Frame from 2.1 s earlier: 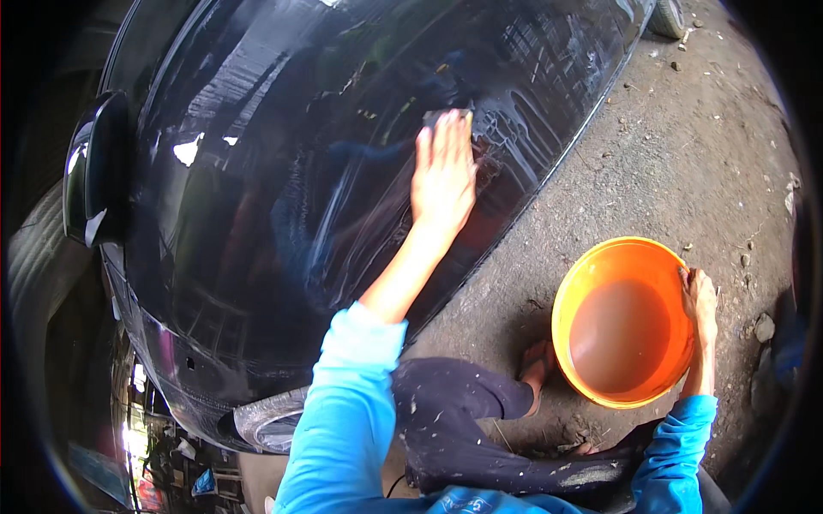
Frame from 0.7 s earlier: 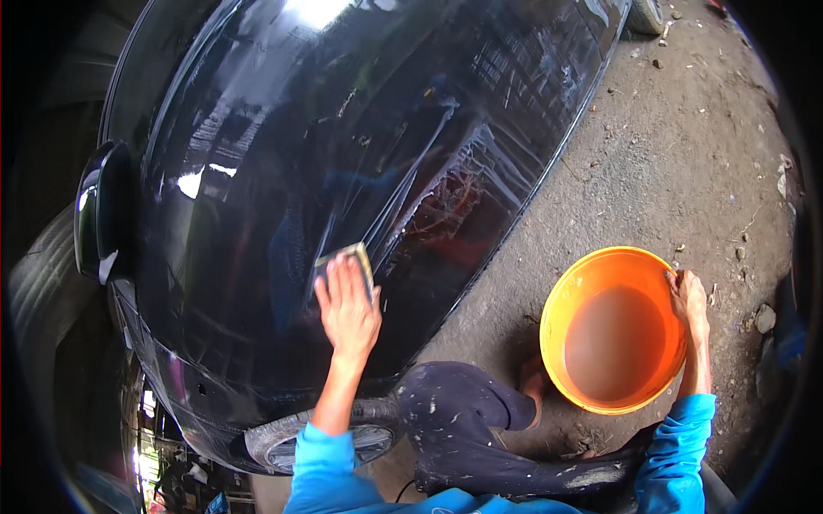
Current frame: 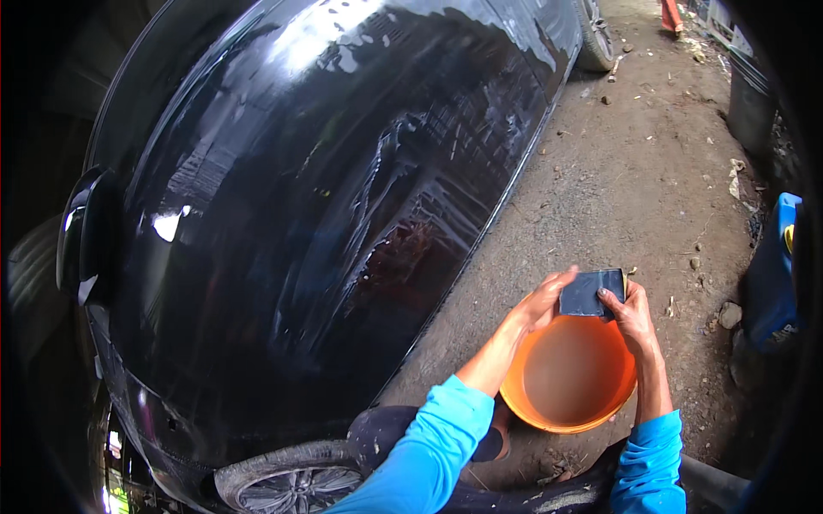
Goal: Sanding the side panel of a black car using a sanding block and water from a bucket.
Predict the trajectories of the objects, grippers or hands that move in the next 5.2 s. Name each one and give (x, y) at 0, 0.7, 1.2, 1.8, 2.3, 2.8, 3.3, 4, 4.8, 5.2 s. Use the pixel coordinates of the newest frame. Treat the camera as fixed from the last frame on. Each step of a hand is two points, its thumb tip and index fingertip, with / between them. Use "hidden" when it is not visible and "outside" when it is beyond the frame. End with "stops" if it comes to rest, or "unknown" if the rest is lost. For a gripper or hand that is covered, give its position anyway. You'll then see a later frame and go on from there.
yellow sanding block wrapped in dark sandpaper: (592, 293) (606, 267) (543, 317) (551, 293) (347, 334) (354, 326) (358, 310) (356, 306) (413, 246) (440, 207)
left hand: (581, 277)/(588, 293) (527, 272)/(525, 284) (213, 239)/(205, 194) (176, 211)/(170, 164) (177, 187)/(174, 141) (188, 155)/(184, 118) (180, 159)/(178, 124) (189, 119)/(186, 83) (186, 129)/(191, 95) (189, 134)/(190, 98)
right hand: (600, 287)/(600, 289) (610, 272)/(613, 258) (554, 309)/(548, 300) (549, 294)/(549, 284) (330, 348)/(349, 316) (336, 342)/(348, 307) (343, 325)/(358, 291) (327, 330)/(358, 293) (380, 264)/(417, 237) (404, 224)/(440, 204)

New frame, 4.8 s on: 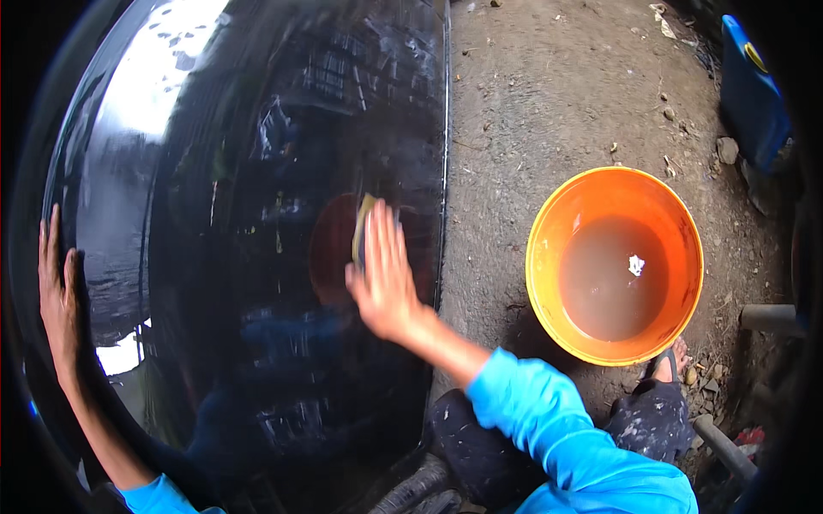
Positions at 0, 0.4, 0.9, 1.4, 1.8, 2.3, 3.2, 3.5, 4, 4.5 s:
yellow sanding block wrapped in dark sandpaper: (374, 233) (382, 171) (388, 181) (391, 175) (371, 277) (359, 258) (346, 370) (381, 281) (384, 326) (376, 347)
left hand: (64, 249)/(53, 209) (66, 253)/(52, 212) (67, 251)/(56, 209) (66, 259)/(53, 219) (72, 274)/(54, 235) (62, 266)/(49, 224) (60, 263)/(50, 224) (69, 253)/(58, 213) (62, 257)/(52, 220) (62, 256)/(50, 219)
right hand: (347, 274)/(374, 219) (350, 213)/(381, 168) (356, 221)/(386, 174) (362, 200)/(390, 152) (347, 299)/(370, 242) (341, 294)/(354, 233) (328, 404)/(329, 345) (355, 308)/(384, 259) (354, 339)/(385, 293) (345, 360)/(368, 305)

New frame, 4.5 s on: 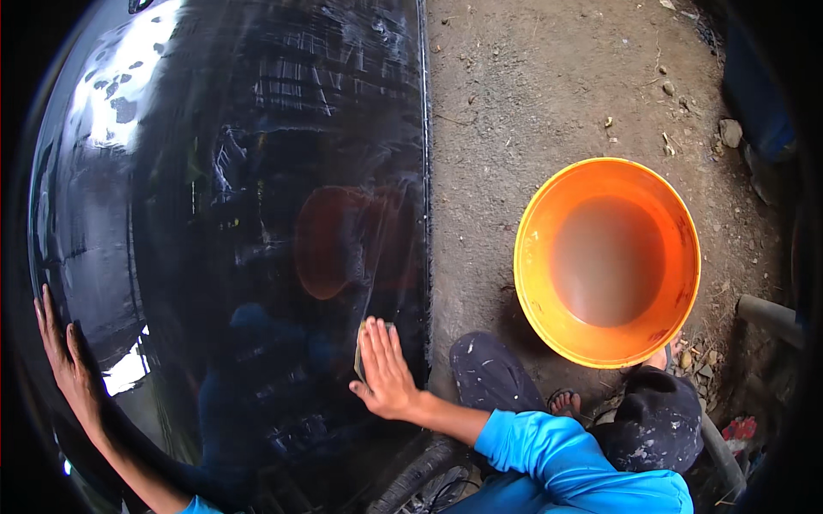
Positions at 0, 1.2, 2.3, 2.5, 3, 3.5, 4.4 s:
yellow sanding block wrapped in dark sandpaper: (374, 350) (357, 203) (321, 354) (330, 186) (309, 213) (307, 207) (383, 125)
right hand: (346, 364)/(363, 309) (333, 258)/(349, 197) (322, 377)/(298, 319) (312, 237)/(310, 173) (294, 281)/(290, 214) (289, 264)/(296, 193) (353, 152)/(377, 110)

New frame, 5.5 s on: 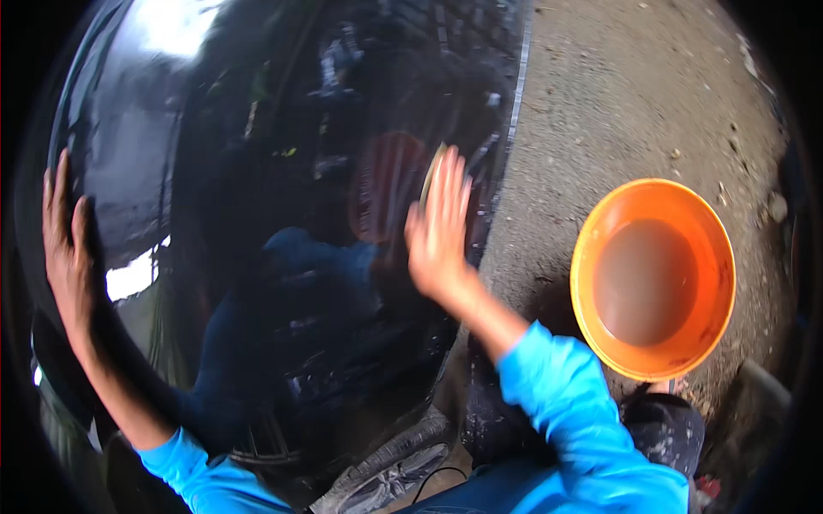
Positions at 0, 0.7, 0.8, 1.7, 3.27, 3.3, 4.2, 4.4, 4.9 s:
yellow sanding block wrapped in dark sandpaper: (442, 180) (368, 293) (368, 168) (390, 236) (458, 49) (472, 31) (428, 264) (478, 128) (450, 143)
left hand: (81, 189)/(70, 146) (82, 204)/(65, 162) (90, 207)/(73, 167) unknown
right hand: (412, 212)/(448, 162) (346, 337)/(346, 274) (340, 235)/(350, 157) (365, 284)/(376, 214) (418, 88)/(452, 40) (428, 79)/(460, 36) (402, 303)/(421, 249) (437, 169)/(471, 124) (412, 204)/(442, 148)

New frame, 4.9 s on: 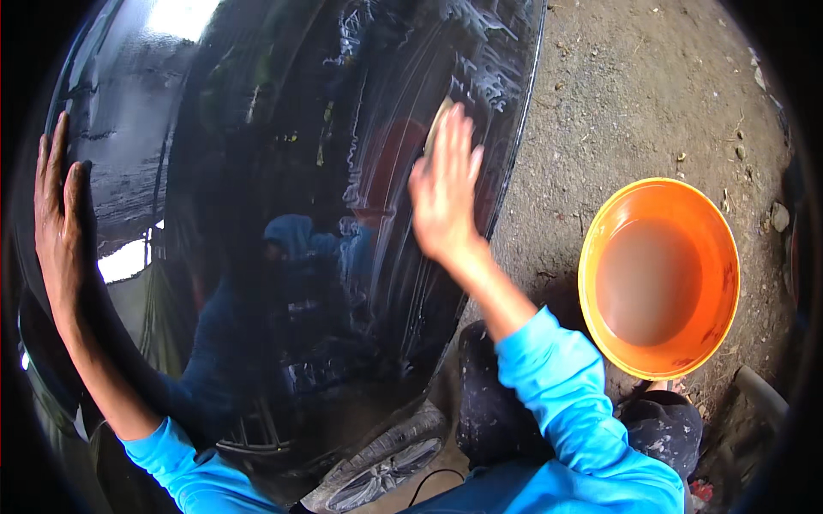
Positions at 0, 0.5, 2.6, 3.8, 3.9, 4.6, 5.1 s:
yellow sanding block wrapped in dark sandpaper: (447, 131) (464, 108) (459, 350) (675, 271) (685, 263) (635, 247) (323, 411)
left hand: (75, 156)/(66, 110) (75, 157)/(67, 111) (452, 342)/(442, 336) (680, 281)/(692, 260) (680, 267)/(687, 251) (627, 290)/(647, 239) (358, 406)/(330, 389)
right hand: (407, 192)/(439, 135) (423, 149)/(460, 102) (659, 197)/(655, 204) (728, 255)/(745, 226) (730, 258)/(743, 233) (726, 243)/(737, 219) (724, 237)/(734, 213)

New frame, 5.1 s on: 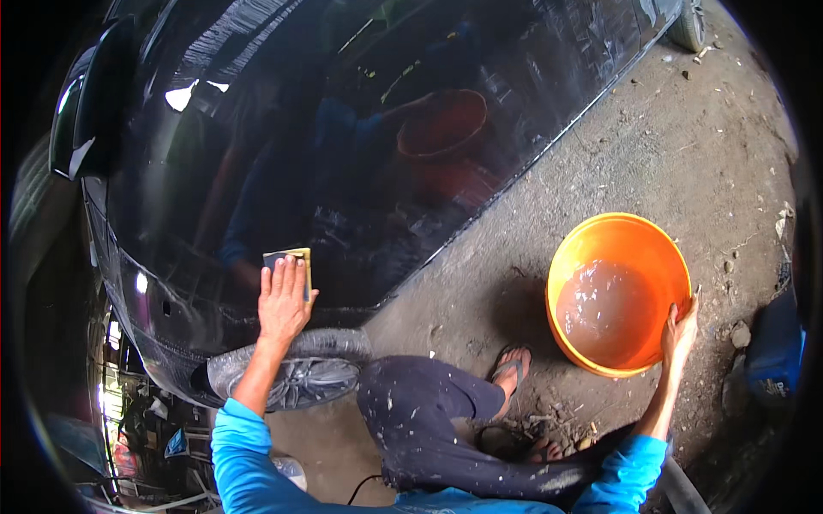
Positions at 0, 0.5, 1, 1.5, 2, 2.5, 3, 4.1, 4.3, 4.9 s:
yellow sanding block wrapped in dark sandpaper: (287, 274) (322, 281) (316, 274) (314, 266) (315, 260) (344, 220) (370, 180) (300, 203) (309, 177) (381, 101)
left hand: (317, 286)/(306, 254) (349, 287)/(339, 258) (348, 279)/(333, 249) (347, 273)/(333, 242) (349, 272)/(333, 242) (371, 249)/(354, 210) (389, 215)/(377, 172) (337, 228)/(310, 193) (359, 196)/(326, 156) (418, 138)/(394, 89)

